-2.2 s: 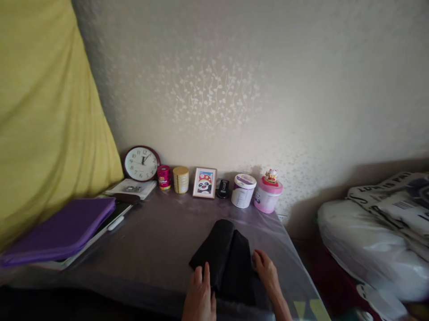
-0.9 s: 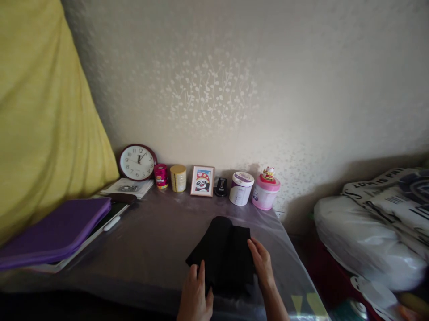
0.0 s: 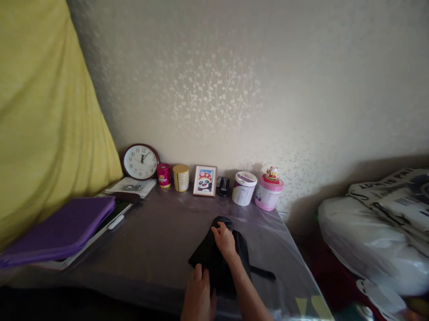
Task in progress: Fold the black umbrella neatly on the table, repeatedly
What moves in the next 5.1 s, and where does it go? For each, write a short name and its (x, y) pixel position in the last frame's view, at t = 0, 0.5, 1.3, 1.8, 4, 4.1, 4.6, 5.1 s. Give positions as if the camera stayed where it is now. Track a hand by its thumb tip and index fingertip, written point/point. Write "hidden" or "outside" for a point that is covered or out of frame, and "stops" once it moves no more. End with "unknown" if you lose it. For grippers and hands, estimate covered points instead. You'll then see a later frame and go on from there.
black folding umbrella: (221, 256) (221, 256) (219, 255) (219, 254) (226, 255) (227, 256) stops
left hand: (206, 290)/(207, 271) (213, 287)/(218, 263) (205, 282)/(218, 260) (199, 276)/(213, 257) (202, 291)/(206, 253) (202, 291)/(207, 253) (206, 293)/(209, 253) (207, 297)/(210, 255)
right hand: (214, 228)/(216, 223) (212, 230)/(211, 226) (222, 224)/(217, 220) (224, 237)/(219, 231) (236, 270)/(232, 262) (246, 259)/(238, 252) (248, 250)/(247, 247) (226, 232)/(223, 227)

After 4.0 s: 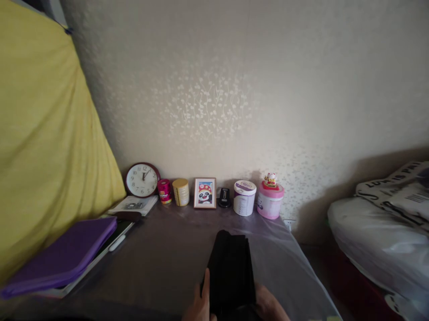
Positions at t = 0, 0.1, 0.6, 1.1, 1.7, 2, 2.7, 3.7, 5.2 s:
left hand: (203, 316)/(207, 271) (203, 316)/(208, 271) (207, 318)/(209, 270) outside/(210, 272) (204, 318)/(205, 284) (210, 301)/(215, 283) (202, 300)/(217, 277) (202, 316)/(214, 274) (208, 307)/(213, 280)
right hand: (237, 289)/(234, 279) (248, 275)/(240, 267) (249, 264)/(249, 261) (224, 245)/(222, 241) (208, 250)/(207, 247) (206, 251)/(202, 254) (213, 249)/(208, 251) (257, 250)/(255, 248) (203, 258)/(204, 250)

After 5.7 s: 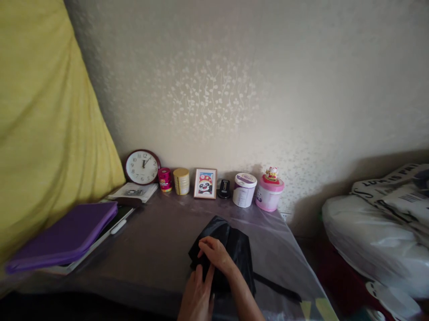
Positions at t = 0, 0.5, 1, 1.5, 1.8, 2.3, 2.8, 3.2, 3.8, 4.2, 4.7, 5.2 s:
left hand: (203, 293)/(210, 264) (202, 289)/(209, 261) (202, 291)/(204, 263) (201, 291)/(205, 262) (204, 284)/(206, 260) (204, 284)/(207, 259) (206, 283)/(207, 260) (206, 285)/(206, 267) (212, 286)/(220, 263) (209, 281)/(221, 260) (209, 280)/(218, 259) (210, 282)/(217, 258)
right hand: (201, 243)/(197, 245) (210, 248)/(204, 245) (214, 225)/(209, 228) (238, 221)/(235, 220) (252, 244)/(250, 243) (245, 256)/(244, 254) (215, 235)/(214, 231) (206, 242)/(208, 235) (207, 247)/(200, 248) (213, 236)/(208, 236) (217, 218)/(213, 219) (221, 227)/(217, 223)

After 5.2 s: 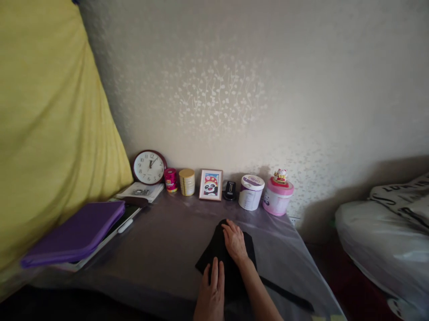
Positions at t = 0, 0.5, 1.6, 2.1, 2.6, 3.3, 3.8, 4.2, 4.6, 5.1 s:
left hand: (215, 289)/(223, 264) (212, 298)/(220, 264) (208, 302)/(222, 263) (213, 295)/(220, 267) (211, 295)/(216, 266) (211, 291)/(213, 267) (210, 291)/(210, 267) (211, 293)/(208, 266) (212, 287)/(210, 265) (210, 286)/(210, 266)
right hand: (227, 231)/(223, 226) (259, 252)/(256, 252) (250, 251)/(249, 256) (225, 233)/(224, 231) (217, 235)/(215, 234) (216, 251)/(210, 249) (218, 230)/(213, 231) (223, 220)/(219, 221) (253, 241)/(250, 240) (252, 258)/(251, 255)

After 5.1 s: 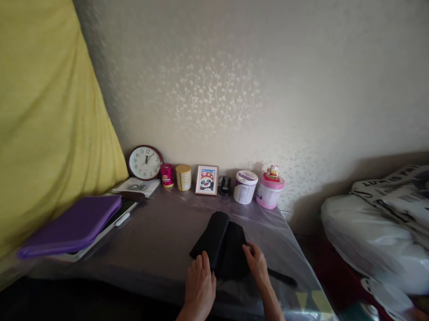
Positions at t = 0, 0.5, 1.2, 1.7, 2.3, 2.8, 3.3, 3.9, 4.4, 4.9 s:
left hand: (207, 271)/(206, 253) (205, 272)/(205, 253) (207, 270)/(204, 257) (211, 274)/(215, 255) (206, 277)/(215, 254) (206, 279)/(213, 251) (206, 274)/(211, 248) (205, 274)/(210, 247) stops
right hand: (245, 246)/(244, 244) (224, 236)/(225, 229) (203, 237)/(203, 239) (204, 240)/(202, 244) (215, 234)/(210, 232) (215, 215)/(212, 216) unknown

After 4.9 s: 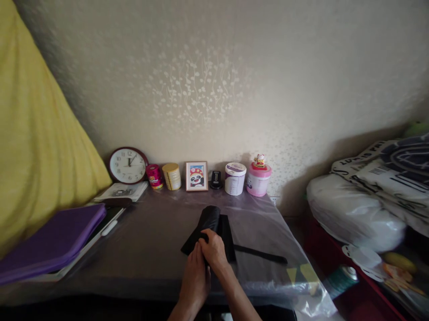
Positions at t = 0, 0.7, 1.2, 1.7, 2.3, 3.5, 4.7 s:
right hand: (204, 239)/(200, 232) (200, 240)/(194, 242) (211, 239)/(204, 235) (200, 220)/(195, 223) (228, 213)/(226, 211) (203, 239)/(202, 228) (201, 257)/(194, 241)

